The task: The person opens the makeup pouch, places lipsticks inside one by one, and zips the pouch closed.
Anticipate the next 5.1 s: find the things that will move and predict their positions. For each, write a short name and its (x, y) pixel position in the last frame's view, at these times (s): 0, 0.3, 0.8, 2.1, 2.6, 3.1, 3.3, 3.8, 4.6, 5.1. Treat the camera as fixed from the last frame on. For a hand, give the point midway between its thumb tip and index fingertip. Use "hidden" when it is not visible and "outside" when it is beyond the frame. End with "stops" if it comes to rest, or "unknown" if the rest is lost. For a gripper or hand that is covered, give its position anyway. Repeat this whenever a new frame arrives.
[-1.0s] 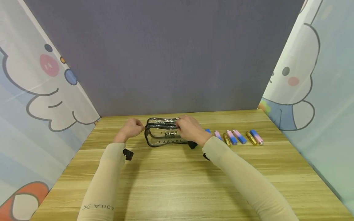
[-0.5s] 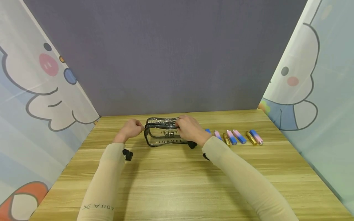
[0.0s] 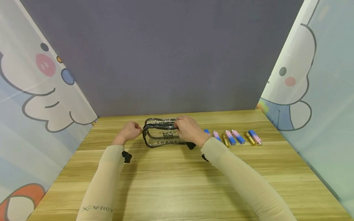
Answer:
left hand: (138, 133) (139, 134) (139, 135) (139, 136) (143, 125) (154, 130) stops
right hand: (175, 130) (175, 130) (175, 130) (175, 131) (175, 131) (175, 131) (175, 132) (185, 131) (215, 130) (224, 141)

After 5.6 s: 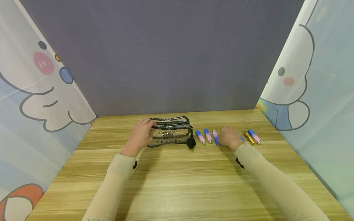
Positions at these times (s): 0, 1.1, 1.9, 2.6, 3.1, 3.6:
gold lipstick: hidden (217, 131) (200, 117) (188, 116) (181, 116) (174, 122)
right hand: (224, 141) (218, 132) (200, 119) (186, 117) (178, 118) (171, 123)

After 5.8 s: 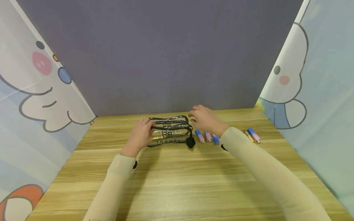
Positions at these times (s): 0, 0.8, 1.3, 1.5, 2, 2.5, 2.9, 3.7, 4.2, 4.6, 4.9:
gold lipstick: (249, 137) hidden hidden hidden hidden hidden (241, 131) (231, 125) (222, 122) (214, 120) (207, 116)
right hand: (190, 120) (224, 124) (239, 126) (242, 128) (246, 135) (246, 136) (244, 135) (232, 127) (222, 124) (214, 121) (207, 118)

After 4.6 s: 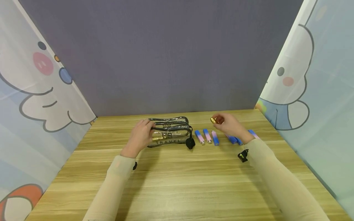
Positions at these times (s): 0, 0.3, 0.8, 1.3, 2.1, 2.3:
gold lipstick: (214, 121) (207, 117) (196, 112) (184, 110) (172, 116) (169, 119)
right hand: (214, 122) (207, 119) (195, 113) (182, 111) (171, 118) (168, 119)

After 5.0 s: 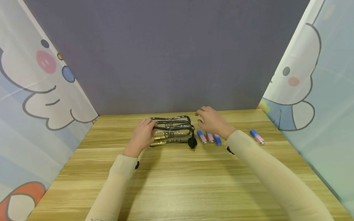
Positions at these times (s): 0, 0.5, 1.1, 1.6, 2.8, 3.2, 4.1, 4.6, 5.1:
blue and pink lipstick: (257, 137) (257, 137) hidden hidden (250, 131) (245, 131) (233, 125) (223, 121) (210, 115)
right hand: (197, 120) (216, 122) (239, 124) (255, 130) (252, 134) (246, 132) (233, 126) (223, 121) (210, 117)

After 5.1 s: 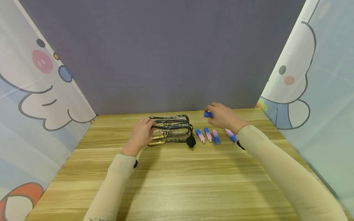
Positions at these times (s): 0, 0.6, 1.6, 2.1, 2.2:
blue and pink lipstick: (209, 115) (195, 112) (173, 115) (168, 116) (168, 118)
right hand: (208, 116) (192, 112) (169, 116) (164, 118) (163, 120)

